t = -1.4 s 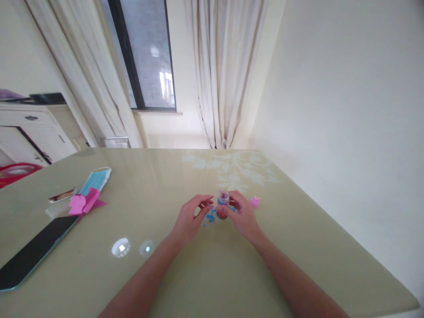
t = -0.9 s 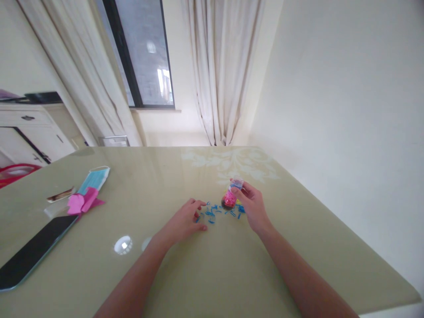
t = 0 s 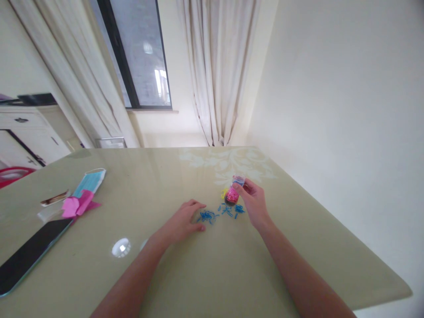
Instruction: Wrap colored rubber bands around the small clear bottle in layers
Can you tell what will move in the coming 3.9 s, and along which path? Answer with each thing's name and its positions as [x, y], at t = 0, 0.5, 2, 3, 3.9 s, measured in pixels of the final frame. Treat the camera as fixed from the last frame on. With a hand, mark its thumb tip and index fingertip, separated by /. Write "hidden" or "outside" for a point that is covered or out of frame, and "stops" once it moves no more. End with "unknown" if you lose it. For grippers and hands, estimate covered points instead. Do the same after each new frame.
small clear bottle: [235, 191] [233, 191] [221, 209] stops
bunch of blue rubber bands: [207, 216] [214, 213] [208, 205] [212, 207] [212, 204]
left hand: [206, 226]/[210, 209] [215, 218]/[217, 206] [210, 204]/[208, 204] [208, 203]/[206, 204] [206, 203]/[209, 201]
right hand: [233, 183]/[232, 179] [231, 184]/[231, 179] [213, 212]/[209, 198] [212, 213]/[209, 199] [208, 212]/[209, 196]

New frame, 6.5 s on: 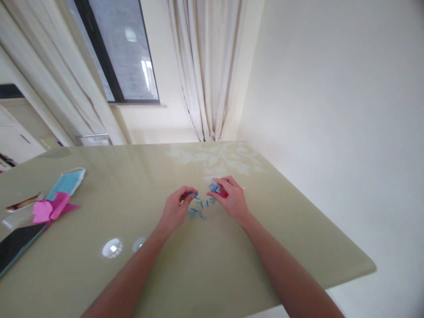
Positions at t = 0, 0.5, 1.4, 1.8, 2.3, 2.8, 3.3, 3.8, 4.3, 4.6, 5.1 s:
small clear bottle: [219, 189] [210, 199] [210, 198] [211, 197] [210, 196] [208, 199] [210, 199] [212, 192] [216, 187] [222, 183] [221, 185]
bunch of blue rubber bands: [194, 196] [200, 197] [205, 197] [206, 196] [205, 196] [202, 199] [204, 197] [208, 189] [198, 210] [195, 210] [205, 205]
left hand: [194, 195]/[197, 195] [196, 195]/[200, 194] [197, 197]/[204, 198] [196, 199]/[207, 197] [196, 195]/[204, 194] [198, 194]/[199, 194] [196, 198]/[203, 196] [193, 196]/[199, 184] [197, 198]/[199, 187] [204, 221]/[204, 201] [206, 207]/[208, 209]
right hand: [209, 192]/[212, 181] [201, 204]/[201, 190] [204, 202]/[202, 189] [204, 200]/[202, 188] [204, 200]/[202, 187] [201, 205]/[199, 191] [201, 203]/[200, 188] [204, 197]/[207, 181] [210, 189]/[213, 179] [217, 183]/[220, 174] [214, 185]/[218, 175]

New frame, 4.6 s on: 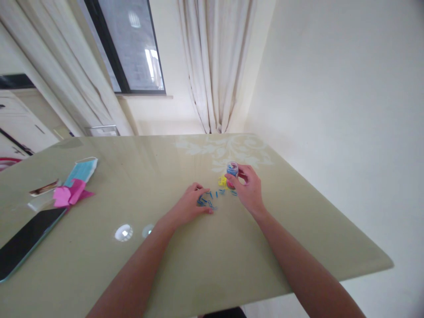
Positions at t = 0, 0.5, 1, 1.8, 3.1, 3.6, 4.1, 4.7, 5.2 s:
small clear bottle: [232, 175] [231, 177] [218, 189] [215, 193] [221, 188] [218, 191] [221, 189] [222, 186] [236, 175]
bunch of blue rubber bands: [205, 201] [214, 196] [211, 187] [209, 189] [216, 184] [213, 188] [216, 186] [219, 185] [223, 193]
left hand: [213, 211]/[212, 192] [215, 198]/[217, 200] [207, 183]/[208, 186] [209, 181]/[209, 181] [211, 183]/[214, 181] [210, 185]/[211, 183] [210, 189]/[215, 185] [217, 193]/[218, 187] [205, 196]/[204, 193]
right hand: [227, 174]/[230, 165] [225, 176]/[228, 167] [212, 193]/[211, 180] [207, 197]/[208, 185] [211, 191]/[213, 178] [209, 196]/[210, 181] [211, 193]/[213, 178] [214, 192]/[214, 177] [230, 174]/[234, 164]

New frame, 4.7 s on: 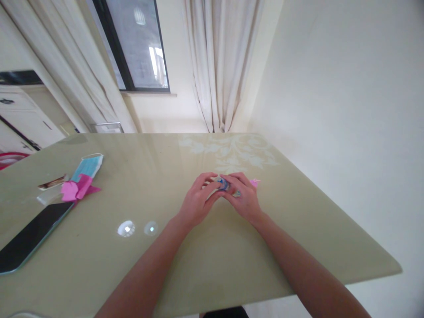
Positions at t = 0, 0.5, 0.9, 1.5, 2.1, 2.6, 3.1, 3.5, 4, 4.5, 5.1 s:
small clear bottle: [227, 185] [241, 174] [244, 173] [244, 172] [244, 173] [243, 173] [244, 173] [244, 174] [227, 184] [222, 189] [223, 188]
bunch of blue rubber bands: [223, 185] [226, 192] [226, 192] [226, 192] [224, 191] [227, 193] [236, 195] [235, 197] [211, 182] [218, 187] [220, 188]
left hand: [221, 192]/[223, 186] [209, 194]/[207, 192] [206, 192]/[206, 195] [208, 202]/[209, 201] [221, 194]/[220, 193] [223, 194]/[226, 196] [233, 194]/[236, 195] [232, 195]/[234, 198] [209, 183]/[209, 184] [212, 184]/[216, 186] [217, 187]/[218, 187]
right hand: [219, 191]/[218, 176] [234, 174]/[239, 164] [240, 168]/[244, 160] [240, 167]/[244, 160] [239, 166]/[243, 161] [238, 167]/[242, 161] [239, 167]/[243, 161] [239, 167]/[243, 161] [220, 186]/[221, 174] [218, 191]/[217, 179] [218, 191]/[215, 178]

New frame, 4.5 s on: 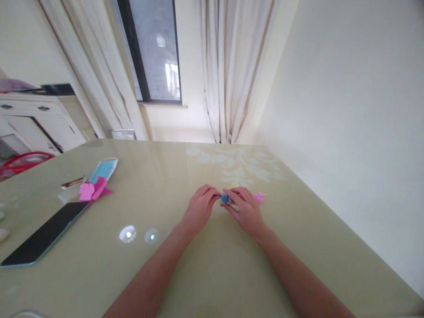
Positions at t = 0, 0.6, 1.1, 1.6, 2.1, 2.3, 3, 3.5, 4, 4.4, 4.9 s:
small clear bottle: [227, 200] [228, 199] [229, 197] [227, 199] [225, 197] [225, 196] [217, 198] [218, 196] [208, 188] [212, 191] [214, 194]
bunch of blue rubber bands: [223, 198] [226, 199] [227, 196] [226, 198] [224, 195] [226, 193] [220, 197] [220, 195] [210, 186] [214, 189] [217, 192]
left hand: [218, 194]/[221, 197] [222, 197]/[224, 198] [217, 199]/[228, 195] [215, 199]/[228, 191] [214, 193]/[220, 182] [224, 196]/[221, 183] [218, 202]/[223, 190] [217, 201]/[223, 188] [210, 192]/[212, 179] [212, 195]/[215, 183] [215, 198]/[217, 186]
right hand: [223, 202]/[222, 190] [223, 202]/[221, 189] [222, 200]/[222, 186] [219, 203]/[221, 189] [218, 201]/[221, 189] [221, 199]/[223, 188] [222, 205]/[222, 197] [223, 206]/[221, 195] [236, 189]/[235, 182] [232, 190]/[230, 190] [237, 184]/[234, 183]

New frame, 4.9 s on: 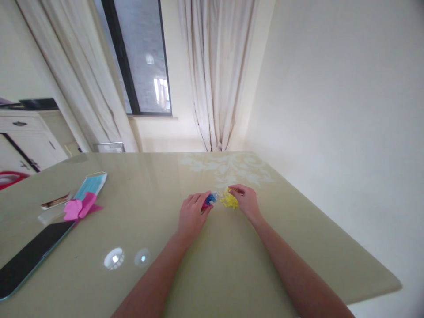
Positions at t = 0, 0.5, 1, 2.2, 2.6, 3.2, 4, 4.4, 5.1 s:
bunch of yellow rubber bands: [230, 198] [231, 196] [226, 196] [221, 201] [222, 202] [223, 201] [226, 199] [229, 204] [223, 198]
right hand: [230, 190]/[227, 188] [228, 190]/[226, 187] [222, 196]/[224, 193] [221, 202]/[225, 197] [220, 201]/[225, 200] [223, 195]/[226, 195] [230, 193]/[227, 192] [224, 207]/[217, 202] [232, 202]/[230, 203]

